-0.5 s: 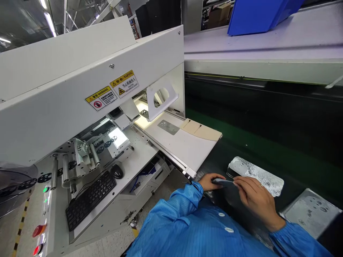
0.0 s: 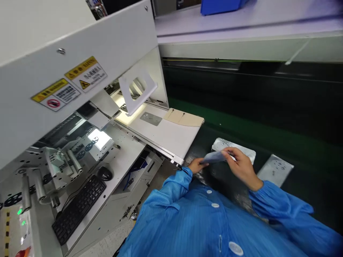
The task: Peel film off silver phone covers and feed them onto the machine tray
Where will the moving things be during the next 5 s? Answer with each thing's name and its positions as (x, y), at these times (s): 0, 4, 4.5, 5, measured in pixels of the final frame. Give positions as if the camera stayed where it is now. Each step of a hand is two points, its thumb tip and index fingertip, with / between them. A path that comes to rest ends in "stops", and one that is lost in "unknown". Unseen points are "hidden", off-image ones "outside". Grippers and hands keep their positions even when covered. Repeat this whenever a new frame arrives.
stack of silver phone covers: (215, 157) (136, 227) (128, 210) (153, 195)
left hand: (209, 166)/(210, 164) (129, 248)/(139, 200) (133, 216)/(135, 198) (147, 197)/(149, 184)

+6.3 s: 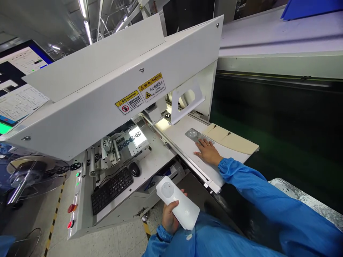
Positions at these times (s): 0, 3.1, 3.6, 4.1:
stack of silver phone covers: (178, 203) (169, 204) (168, 205) (174, 206)
silver phone cover: (198, 138) (181, 129) stops
silver phone cover: hidden (177, 194) (174, 194) (183, 190)
left hand: (178, 200)/(179, 190) (167, 204)/(168, 191) (169, 202)/(169, 189) (170, 201)/(174, 189)

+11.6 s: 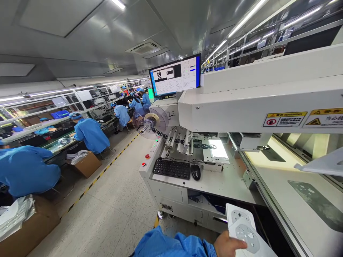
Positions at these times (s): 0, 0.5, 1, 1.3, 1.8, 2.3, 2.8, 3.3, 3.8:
stack of silver phone covers: (244, 228) (248, 235) outside outside outside outside outside stops
silver phone cover: (253, 243) (257, 246) outside outside outside outside outside outside outside
left hand: (245, 247)/(247, 239) (250, 252)/(249, 241) outside/(260, 252) outside outside/(263, 256) (259, 254)/(256, 251) (259, 255)/(253, 249) outside/(258, 254) (259, 255)/(257, 252)

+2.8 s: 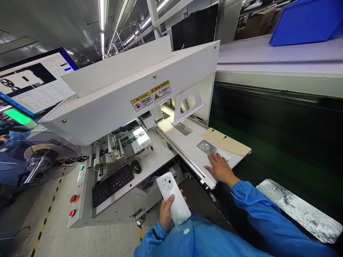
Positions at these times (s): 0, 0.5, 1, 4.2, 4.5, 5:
stack of silver phone covers: (174, 199) (173, 200) (173, 200) (163, 203) (166, 204) (172, 202)
silver phone cover: (212, 151) (211, 150) (211, 149) (189, 138) stops
silver phone cover: hidden hidden hidden (166, 193) (169, 193) (177, 191)
left hand: (173, 193)/(175, 188) (173, 195)/(176, 189) (172, 194)/(175, 189) (160, 200)/(164, 191) (166, 199)/(169, 191) (170, 195)/(173, 190)

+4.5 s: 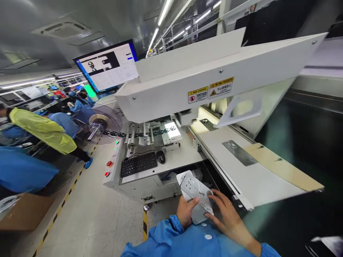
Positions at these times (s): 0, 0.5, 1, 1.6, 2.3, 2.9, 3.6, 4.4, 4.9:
stack of silver phone covers: (194, 202) (201, 204) (206, 202) (209, 201) (207, 202) stops
silver phone cover: (198, 193) (207, 196) (219, 195) (229, 194) (270, 184) (269, 182) (266, 182) (263, 175) (262, 173)
left hand: (198, 198)/(197, 192) (202, 196)/(202, 193) (203, 193)/(206, 193) (211, 195)/(211, 195) (208, 194)/(209, 192) (207, 194)/(208, 191) (211, 195)/(208, 190) (210, 195)/(208, 190) (208, 193)/(207, 190)
right hand: (206, 210)/(206, 197) (214, 215)/(214, 199) (223, 213)/(225, 199) (234, 210)/(236, 198) (276, 197)/(280, 190) (275, 196)/(278, 190) (273, 195)/(275, 187) (248, 187)/(252, 179) (248, 186)/(252, 178)

